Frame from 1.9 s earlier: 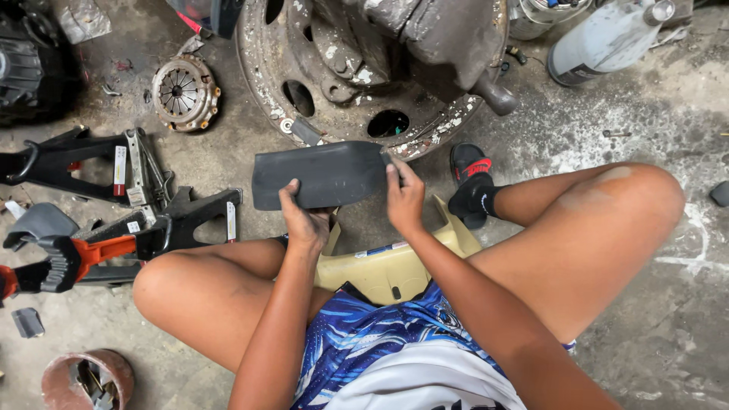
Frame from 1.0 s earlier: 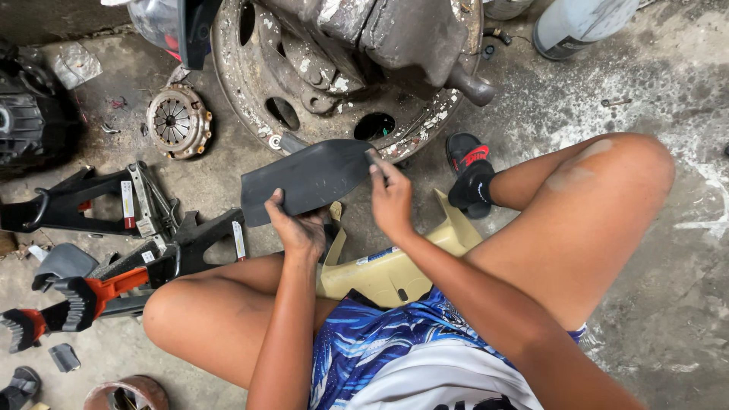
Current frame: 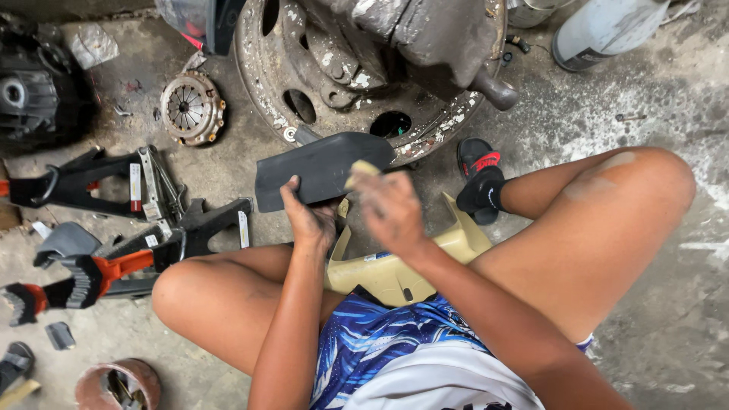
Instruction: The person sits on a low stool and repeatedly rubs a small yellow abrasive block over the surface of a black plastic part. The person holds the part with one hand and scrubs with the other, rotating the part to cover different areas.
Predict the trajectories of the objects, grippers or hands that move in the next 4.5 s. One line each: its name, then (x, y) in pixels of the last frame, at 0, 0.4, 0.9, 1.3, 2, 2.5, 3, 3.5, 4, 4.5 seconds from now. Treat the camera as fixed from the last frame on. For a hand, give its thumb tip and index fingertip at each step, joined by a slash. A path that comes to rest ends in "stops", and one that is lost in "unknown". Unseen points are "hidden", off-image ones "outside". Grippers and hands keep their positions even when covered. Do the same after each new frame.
black plastic part: (322, 169) (325, 162) (338, 147) (343, 139) (341, 140) (341, 148) (346, 151) (329, 150) (324, 150) (337, 143)
small yellow abrasive block: (362, 173) (379, 155) (384, 148) (358, 153) (349, 151) (382, 136) (404, 147) (377, 125) (347, 144) (379, 154)
left hand: (293, 179)/(314, 166) (307, 169)/(329, 157) (337, 148)/(358, 139) (341, 137)/(365, 128) (327, 145)/(367, 124) (339, 152)/(363, 132) (345, 158)/(369, 140) (318, 153)/(350, 131) (315, 154)/(342, 133) (338, 141)/(355, 134)
right hand: (368, 196)/(359, 184) (382, 176)/(374, 161) (394, 167)/(379, 157) (373, 173)/(353, 163) (358, 172)/(342, 161) (386, 148)/(376, 139) (417, 166)/(401, 159) (387, 145)/(375, 141) (355, 168)/(333, 159) (396, 175)/(373, 169)

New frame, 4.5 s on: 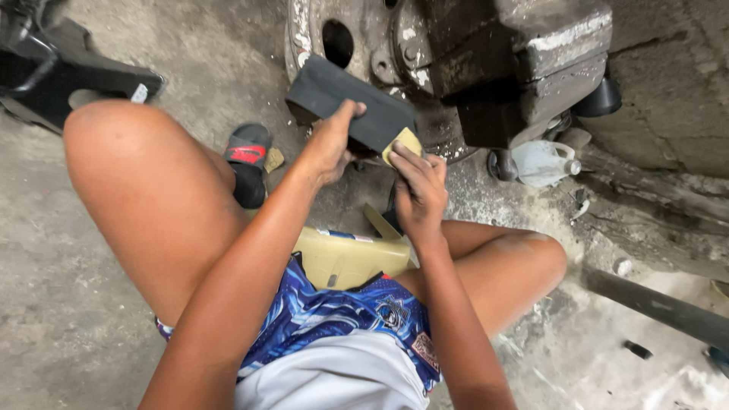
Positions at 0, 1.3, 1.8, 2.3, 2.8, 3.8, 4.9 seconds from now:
small yellow abrasive block: (402, 146) (411, 159) (410, 151) (374, 126) (403, 153) (372, 123) (412, 153)
left hand: (357, 105)/(369, 109) (370, 101)/(380, 113) stops
right hand: (399, 171)/(391, 154) (392, 174)/(414, 167) (409, 168)/(411, 153) (380, 143)/(378, 132) (404, 164)/(403, 155) (380, 143)/(373, 131) (409, 169)/(409, 158)

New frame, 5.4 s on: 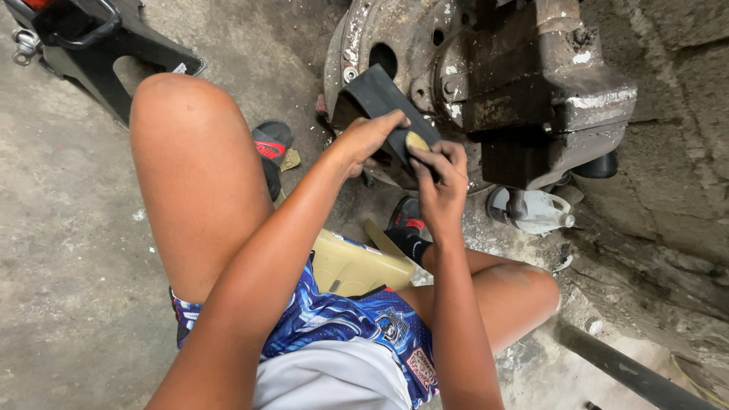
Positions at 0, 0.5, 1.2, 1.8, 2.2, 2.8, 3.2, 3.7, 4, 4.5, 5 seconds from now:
black plastic part: (387, 116) (389, 116) (392, 126) (391, 123) (401, 128) (404, 133) (403, 137) (386, 144) (378, 145) (384, 149) (383, 149)
small yellow abrasive block: (416, 142) (414, 142) (440, 165) (408, 139) (430, 163) (424, 164) (420, 165) (415, 167) (364, 106) (403, 148) (419, 171)
left hand: (403, 118)/(406, 131) (404, 114)/(408, 126) (382, 95)/(308, 73) (378, 88)/(372, 80) (385, 95)/(380, 88) (387, 94)/(380, 88) (378, 100)/(373, 92) (348, 103)/(345, 94) (352, 106)/(348, 94) stops
right hand: (417, 166)/(416, 152) (415, 164)/(415, 150) (432, 182)/(435, 174) (408, 161)/(409, 145) (426, 184)/(429, 174) (431, 179)/(432, 174) (416, 179)/(418, 171) (419, 181)/(418, 172) (375, 118)/(373, 109) (412, 167)/(406, 153) (426, 189)/(421, 176)

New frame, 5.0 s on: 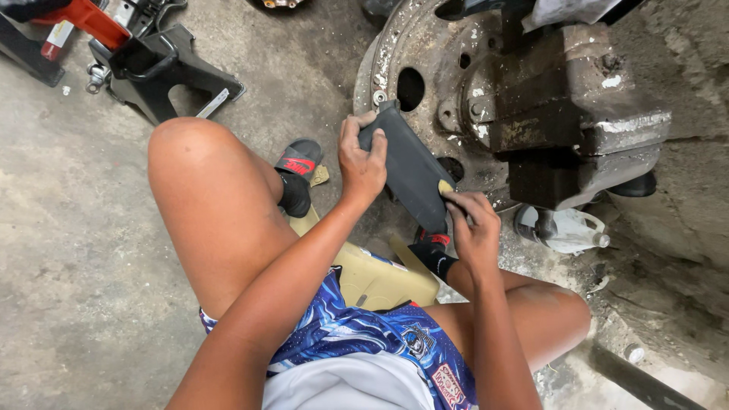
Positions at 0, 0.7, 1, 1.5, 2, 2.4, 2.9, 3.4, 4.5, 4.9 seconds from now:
small yellow abrasive block: (445, 189) (393, 103) (416, 129) (471, 193) (412, 130) (400, 107) (448, 175) (430, 157) (445, 201) (395, 138)
right hand: (452, 207)/(447, 194) (396, 112)/(395, 98) (424, 147)/(422, 135) (472, 204)/(471, 189) (421, 147)/(415, 135) (406, 126)/(404, 115) (455, 194)/(452, 185) (436, 173)/(432, 160) (468, 228)/(455, 204) (417, 158)/(400, 140)

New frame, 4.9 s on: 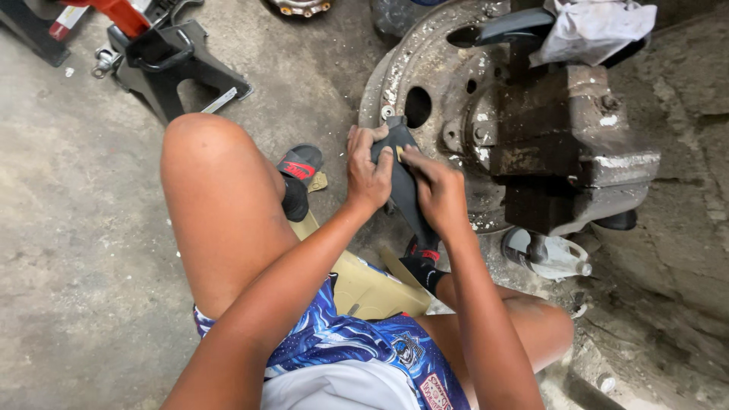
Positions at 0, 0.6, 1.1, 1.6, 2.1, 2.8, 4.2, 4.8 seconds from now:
black plastic part: (406, 182) (408, 180) (410, 179) (408, 182) (419, 177) (432, 162) (409, 163) (424, 167)
small yellow abrasive block: (401, 153) (429, 203) (429, 199) (394, 122) (455, 220) hidden (351, 89) (380, 128)
left hand: (387, 149)/(384, 135) (376, 146)/(378, 135) (377, 146)/(379, 131) (383, 145)/(380, 135) (387, 141)/(390, 122) (433, 154)/(425, 138) (338, 111)/(361, 75) (397, 168)/(429, 144)
right hand: (420, 174)/(405, 154) (445, 228)/(429, 210) (444, 225)/(432, 206) (412, 147)/(395, 128) (468, 232)/(461, 217) (438, 187)/(462, 161) (426, 199)/(448, 169) (437, 199)/(456, 172)

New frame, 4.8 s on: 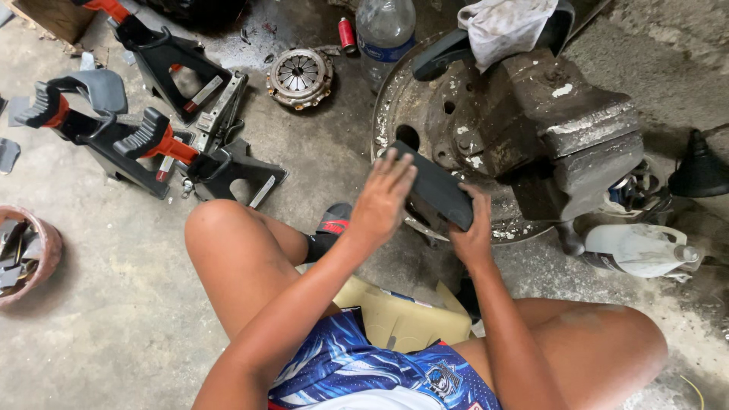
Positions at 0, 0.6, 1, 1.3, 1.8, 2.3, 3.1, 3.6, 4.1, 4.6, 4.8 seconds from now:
black plastic part: (429, 190) (425, 190) (416, 198) (412, 202) (396, 211) (394, 201) (412, 199) (400, 193) (401, 207) (408, 203) (421, 207)
small yellow abrasive block: (373, 169) (406, 195) (357, 173) (375, 154) (341, 162) hidden hidden hidden (369, 172) (384, 172) (390, 172)
left hand: (397, 198)/(415, 168) (390, 204)/(413, 177) (361, 172)/(363, 164) (355, 183)/(369, 152) (336, 179)/(349, 158) (415, 248)/(438, 228) (380, 173)/(377, 175) (445, 231)/(452, 227) (365, 178)/(366, 175) (436, 234)/(443, 223) (386, 191)/(391, 177)
right hand: (453, 217)/(461, 186) (456, 225)/(458, 190) (448, 227)/(455, 196) (444, 232)/(451, 200) (423, 242)/(434, 205) (424, 245)/(452, 200) (428, 231)/(460, 190) (423, 234)/(463, 190) (420, 235)/(455, 191) (432, 242)/(472, 216) (436, 241)/(478, 208)

